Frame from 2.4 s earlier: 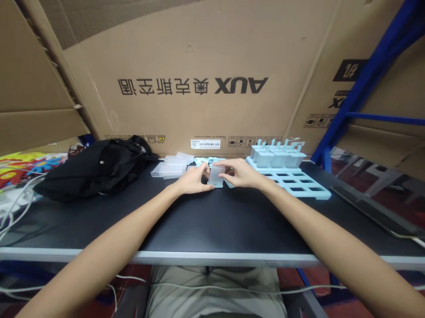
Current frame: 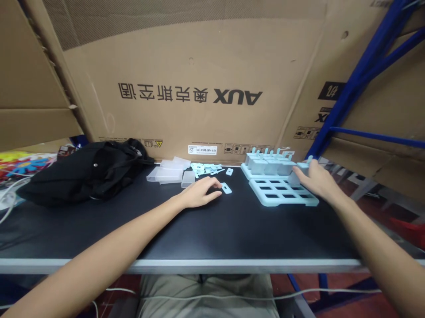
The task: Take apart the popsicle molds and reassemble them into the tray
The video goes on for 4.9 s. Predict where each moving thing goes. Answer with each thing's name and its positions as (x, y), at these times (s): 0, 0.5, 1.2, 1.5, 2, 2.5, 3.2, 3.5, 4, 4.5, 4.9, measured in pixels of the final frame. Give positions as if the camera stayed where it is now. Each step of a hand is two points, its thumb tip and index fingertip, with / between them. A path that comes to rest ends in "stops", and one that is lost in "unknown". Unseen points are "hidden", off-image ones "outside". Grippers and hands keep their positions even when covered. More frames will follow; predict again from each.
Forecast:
translucent popsicle mold cup: (188, 179) (188, 179) (203, 179) (210, 179) (221, 179) (227, 184) (219, 189) (219, 187) (219, 188) (202, 178) (212, 184)
light blue slotted mold lid: (226, 188) (226, 188) (226, 188) (226, 188) (226, 188) (224, 197) (220, 201) (221, 200) (220, 200) (206, 167) (213, 173)
light blue popsicle stick: (309, 159) (301, 164) stops
left hand: (220, 193)/(220, 189) (219, 197)/(220, 197) (204, 181)/(201, 180) (205, 184)/(203, 176) (224, 193)/(219, 174) (218, 201)/(213, 184) (216, 201)/(214, 185) (216, 201)/(217, 184) (216, 201)/(218, 188) (209, 170)/(202, 162) (214, 182)/(210, 172)
right hand: (291, 166)/(301, 165) (284, 177)/(298, 170) (236, 176)/(236, 178) (225, 179)/(226, 178) (221, 172)/(220, 167) (227, 182)/(222, 173) (220, 191)/(216, 180) (218, 190)/(218, 182) (219, 192)/(219, 184) (231, 177)/(225, 170) (221, 178)/(218, 179)

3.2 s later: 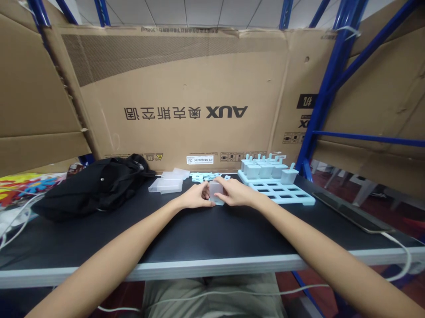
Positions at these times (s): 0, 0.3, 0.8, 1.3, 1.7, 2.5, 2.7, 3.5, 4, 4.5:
translucent popsicle mold cup: (216, 193) (216, 191) (216, 192) (200, 184) (210, 189) (210, 190) (209, 185) (290, 174) (288, 180) (292, 181)
light blue slotted mold lid: (218, 203) (218, 202) (218, 203) (202, 173) (210, 178) (210, 179) (207, 178) (292, 165) (291, 171) (295, 171)
light blue popsicle stick: hidden hidden hidden hidden hidden (212, 171) (210, 173) (299, 159) (296, 165) (301, 166)
left hand: (216, 206)/(213, 192) (215, 206)/(216, 191) (215, 206)/(217, 194) (206, 177)/(200, 170) (212, 188)/(208, 179) (213, 189)/(210, 185) (210, 191)/(205, 191) (205, 192)/(205, 192) stops
right hand: (218, 196)/(214, 186) (216, 195)/(216, 188) (217, 196)/(217, 189) (228, 183)/(223, 177) (219, 185)/(217, 186) (209, 177)/(207, 167) (205, 185)/(207, 172) (284, 167)/(297, 167) (286, 172)/(295, 176) (290, 173)/(300, 177)

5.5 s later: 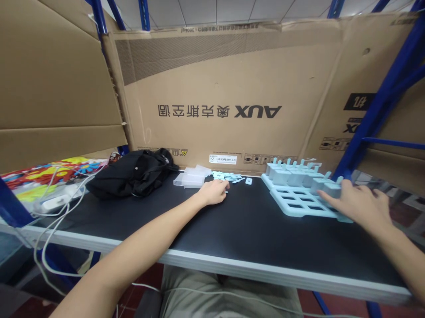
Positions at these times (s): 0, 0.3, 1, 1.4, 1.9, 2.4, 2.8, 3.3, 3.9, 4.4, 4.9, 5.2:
translucent popsicle mold cup: (193, 180) (193, 180) (193, 180) (193, 180) (193, 180) (199, 181) (202, 180) (224, 174) (224, 181) (225, 186) stops
light blue slotted mold lid: (248, 180) (248, 180) (248, 180) (248, 180) (248, 180) (248, 180) (250, 181) (255, 189) (238, 179) (234, 185) stops
left hand: (224, 192)/(228, 189) (224, 191)/(229, 189) (224, 192)/(227, 189) (224, 192)/(227, 189) (223, 189)/(227, 187) (196, 187)/(198, 175) (203, 182)/(205, 176) (224, 173)/(217, 168) (228, 185)/(223, 174) (229, 190)/(226, 179) (231, 186)/(234, 181) (233, 182)/(231, 180)
right hand: (321, 190)/(340, 191) (319, 189)/(339, 191) (316, 194)/(337, 189) (317, 195)/(337, 189) (264, 173)/(267, 171) (234, 194)/(225, 193) (248, 186)/(249, 183) (255, 192)/(257, 187) (239, 178)/(232, 179) (233, 184)/(233, 193) (233, 184)/(233, 194) (236, 188)/(230, 189)

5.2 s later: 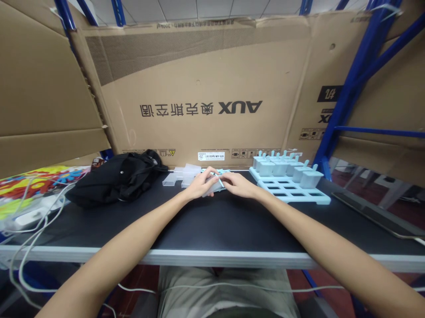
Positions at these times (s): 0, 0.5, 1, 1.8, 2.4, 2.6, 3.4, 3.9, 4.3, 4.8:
translucent popsicle mold cup: (214, 185) (211, 182) (214, 186) (217, 187) (236, 174) (279, 169) (289, 174) stops
light blue slotted mold lid: (219, 180) (213, 175) (217, 176) (218, 176) (237, 164) (282, 161) hidden hidden hidden hidden
light blue popsicle stick: hidden (225, 187) (226, 184) (220, 171) (240, 157) (287, 154) hidden hidden hidden hidden
left hand: (220, 178)/(219, 176) (219, 178)/(214, 173) (220, 181)/(216, 173) (222, 186)/(221, 176) (226, 200)/(229, 187) (227, 198)/(229, 191) (226, 198)/(228, 196) stops
right hand: (224, 184)/(219, 185) (229, 191)/(227, 188) (231, 186)/(231, 186) (220, 176)/(218, 168) (234, 171)/(241, 165) (270, 166)/(286, 157) (283, 170)/(297, 166) stops

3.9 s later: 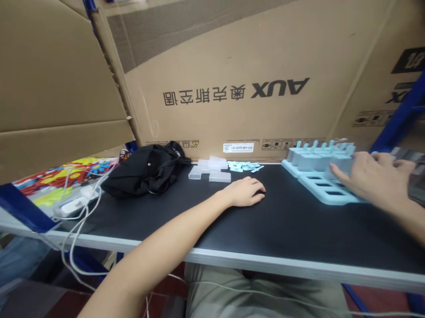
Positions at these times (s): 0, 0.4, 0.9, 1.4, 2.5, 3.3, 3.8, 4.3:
translucent popsicle mold cup: (220, 177) (220, 177) (220, 177) (220, 177) (245, 164) (258, 175) (255, 179) (255, 165)
light blue slotted mold lid: hidden hidden hidden hidden (250, 180) (256, 188) (256, 189) (244, 171)
left hand: (265, 196)/(265, 193) (266, 197)/(267, 194) (265, 197)/(267, 194) (265, 197)/(267, 195) (249, 176)/(242, 162) (254, 193)/(250, 174) (253, 193)/(250, 178) (249, 174)/(243, 162)
right hand: (335, 165)/(352, 161) (339, 164)/(360, 162) (341, 165)/(358, 160) (353, 165)/(357, 165) (258, 168)/(249, 171) (259, 175)/(252, 165) (259, 181)/(247, 166) (260, 175)/(256, 164)

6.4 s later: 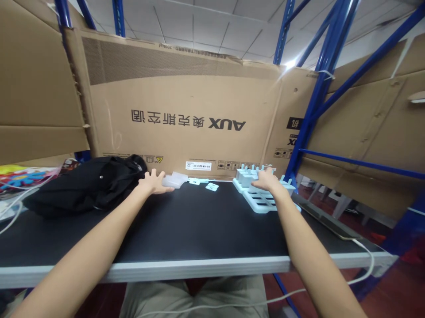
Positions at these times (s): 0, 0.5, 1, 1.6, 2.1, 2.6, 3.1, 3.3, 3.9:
translucent popsicle mold cup: (173, 182) (176, 183) (177, 182) (201, 187) (201, 187) (202, 191) stops
light blue slotted mold lid: (212, 186) (212, 186) (212, 186) (214, 185) (216, 184) (214, 190) (206, 187) (203, 188) (203, 191)
left hand: (173, 188)/(164, 176) (175, 189)/(168, 177) (177, 188)/(169, 181) (187, 192)/(188, 181) (198, 198)/(197, 192) (203, 198)/(201, 183) (204, 200)/(206, 188) (204, 200)/(208, 187) (205, 197)/(206, 182)

